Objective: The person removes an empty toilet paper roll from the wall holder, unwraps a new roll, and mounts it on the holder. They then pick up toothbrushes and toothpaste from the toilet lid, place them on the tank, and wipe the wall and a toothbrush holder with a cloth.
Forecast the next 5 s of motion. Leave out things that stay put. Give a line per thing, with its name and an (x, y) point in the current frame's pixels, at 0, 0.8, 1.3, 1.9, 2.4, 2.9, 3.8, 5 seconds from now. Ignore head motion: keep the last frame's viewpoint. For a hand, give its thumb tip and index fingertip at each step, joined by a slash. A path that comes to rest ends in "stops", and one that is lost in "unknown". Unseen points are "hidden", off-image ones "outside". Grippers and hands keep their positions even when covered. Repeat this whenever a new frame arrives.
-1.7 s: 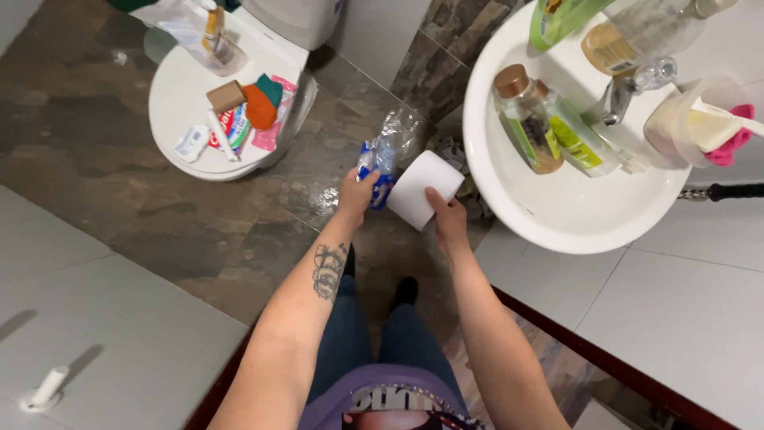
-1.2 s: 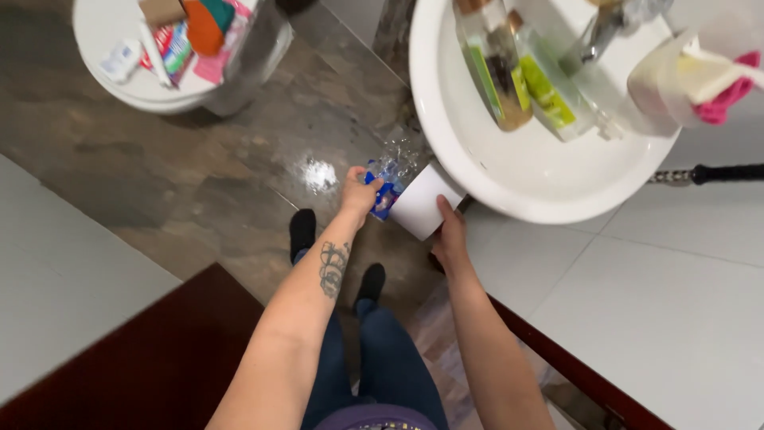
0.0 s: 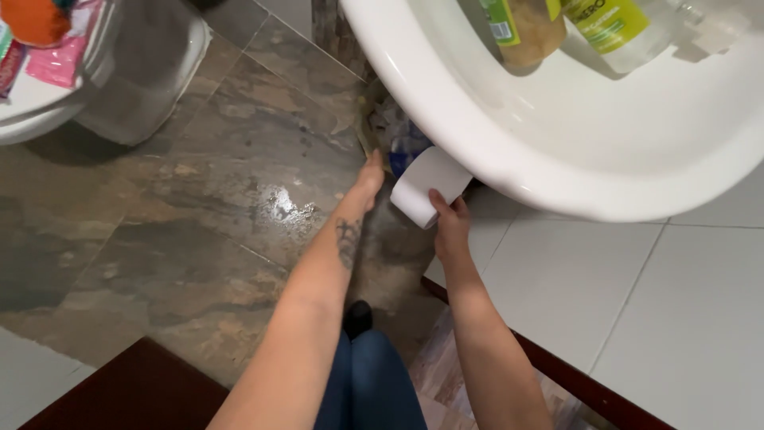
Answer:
white toilet paper roll: (430, 186) (261, 231) outside outside hidden hidden outside outside
left hand: (374, 151)/(375, 157) (226, 213)/(226, 187) outside unknown
right hand: (426, 182)/(445, 182) (266, 325)/(300, 231) outside unknown

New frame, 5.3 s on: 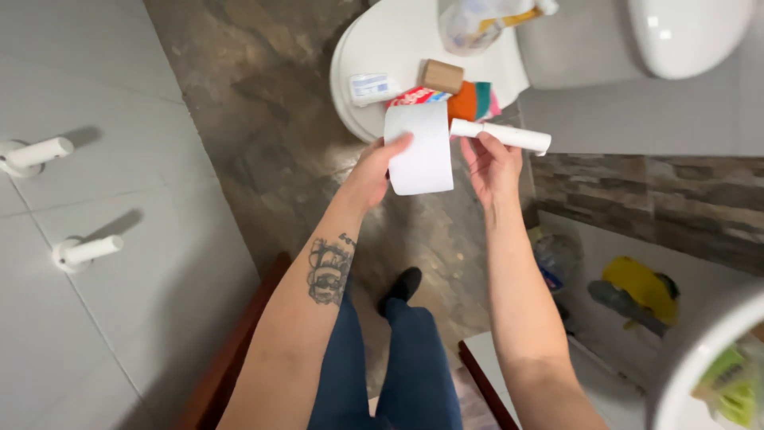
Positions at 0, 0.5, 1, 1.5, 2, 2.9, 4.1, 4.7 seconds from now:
white toilet paper roll: (419, 148) (461, 190) (489, 248) (487, 210) (453, 223) (311, 174) (399, 224) (525, 292)
white plastic spindle: (500, 135) (537, 184) (560, 243) (555, 228) (518, 226) (295, 185) (394, 235) (535, 312)
left hand: (422, 133)/(408, 131) (465, 204)/(451, 162) (498, 245)/(458, 201) (471, 272)/(457, 210) (436, 263)/(420, 215) (261, 200)/(251, 176) (357, 255)/(342, 220) (543, 320)/(487, 259)
right hand: (480, 132)/(494, 126) (520, 170)/(530, 167) (538, 206)/(528, 205) (565, 204)/(526, 197) (502, 211)/(492, 201) (348, 167)/(352, 156) (454, 194)/(446, 196) (565, 295)/(567, 270)

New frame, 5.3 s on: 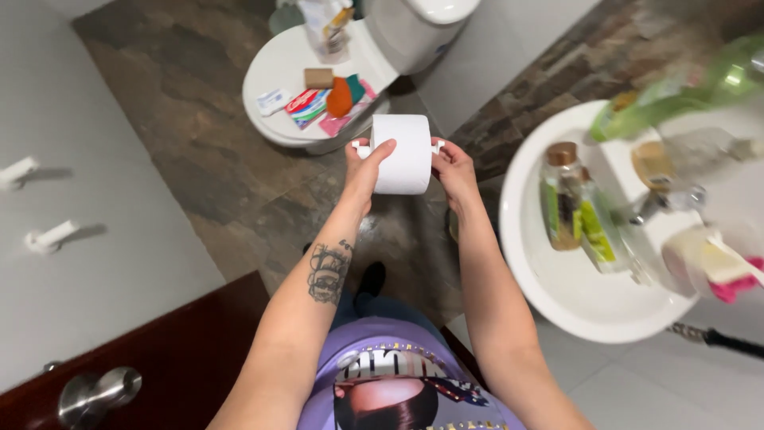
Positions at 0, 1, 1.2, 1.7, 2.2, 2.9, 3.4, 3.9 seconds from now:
white toilet paper roll: (401, 154) (321, 130) (324, 125) (316, 123) (309, 132) (247, 178) (240, 193) (233, 198)
white plastic spindle: (400, 149) (319, 130) (321, 126) (314, 124) (306, 133) (246, 180) (239, 195) (234, 201)
teal, orange and red cloth: (349, 99) (349, 99) (358, 97) (364, 94) (342, 83) (269, 95) (196, 131) (155, 167)
left hand: (402, 140)/(371, 141) (318, 125)/(299, 132) (320, 121)/(302, 130) (313, 120)/(294, 127) (307, 130)/(285, 138) (248, 178)/(228, 201) (239, 193)/(233, 218) (236, 195)/(227, 220)
right hand: (424, 153)/(430, 140) (362, 112)/(375, 114) (357, 100)/(380, 108) (378, 100)/(374, 100) (364, 71)/(357, 87) (273, 79)/(274, 93) (195, 106)/(195, 131) (179, 160)/(168, 157)

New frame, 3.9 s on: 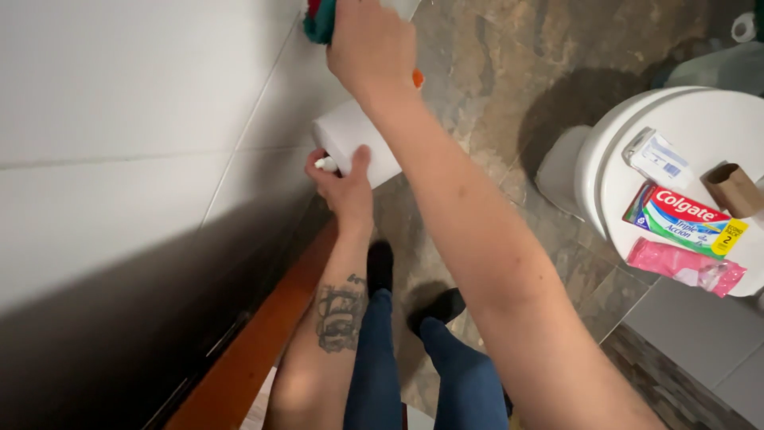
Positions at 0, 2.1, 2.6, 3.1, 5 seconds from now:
white toilet paper roll: (355, 143) (375, 162) (383, 170) (364, 179) (332, 119)
white plastic spindle: (352, 148) (369, 164) (377, 172) (360, 180) (273, 134)
teal, orange and red cloth: (322, 20) hidden hidden (493, 99) hidden
left hand: (361, 150)/(324, 153) (375, 165)/(328, 164) (379, 174)/(334, 169) (354, 186)/(325, 177) (303, 123)/(289, 99)

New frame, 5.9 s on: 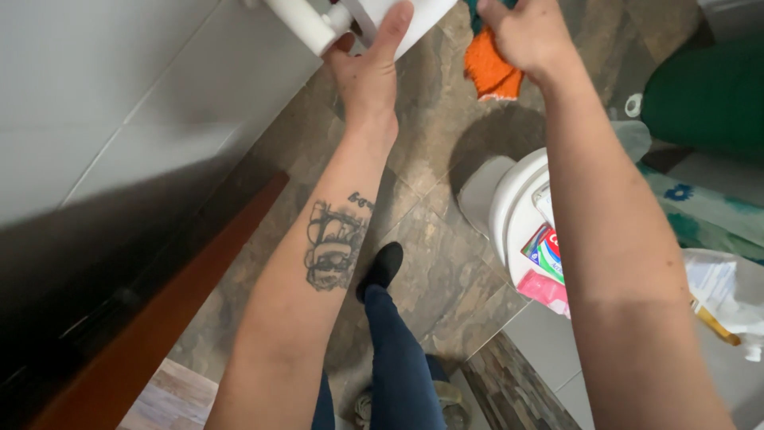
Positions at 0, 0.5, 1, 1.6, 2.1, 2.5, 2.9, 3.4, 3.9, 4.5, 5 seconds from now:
white toilet paper roll: (400, 17) outside outside outside outside outside outside outside outside outside hidden
white plastic spindle: (338, 18) outside outside outside outside outside hidden hidden hidden hidden hidden
teal, orange and red cloth: hidden (467, 75) (444, 93) (453, 99) (499, 178) (533, 223) (548, 233) (551, 249) (562, 240) (574, 277) outside
Colgate toothpaste box: (543, 252) (543, 252) (543, 252) (543, 252) (543, 252) (543, 252) (543, 252) (610, 177) (569, 186) (509, 176) (509, 176)
pink flat packet: (543, 290) (543, 290) (543, 290) (543, 290) (543, 290) (543, 290) (543, 290) (543, 290) (672, 220) (592, 226) (520, 228)
left hand: (396, 18)/(341, 22) (400, 23)/(372, 18) unknown

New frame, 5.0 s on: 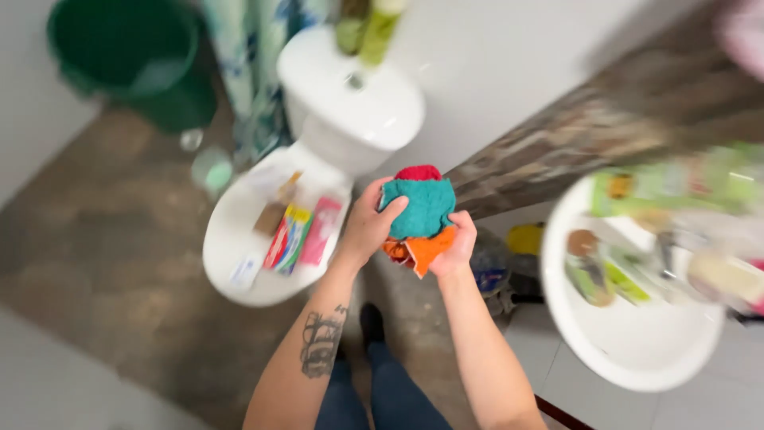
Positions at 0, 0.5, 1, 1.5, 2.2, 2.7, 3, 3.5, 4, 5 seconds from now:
teal, orange and red cloth: (418, 219) (703, 363) outside outside outside outside outside outside outside outside
left hand: (408, 199)/(396, 178) (692, 309)/(695, 289) outside outside outside outside outside outside outside outside
right hand: (448, 209)/(426, 199) outside outside outside outside outside outside outside outside outside

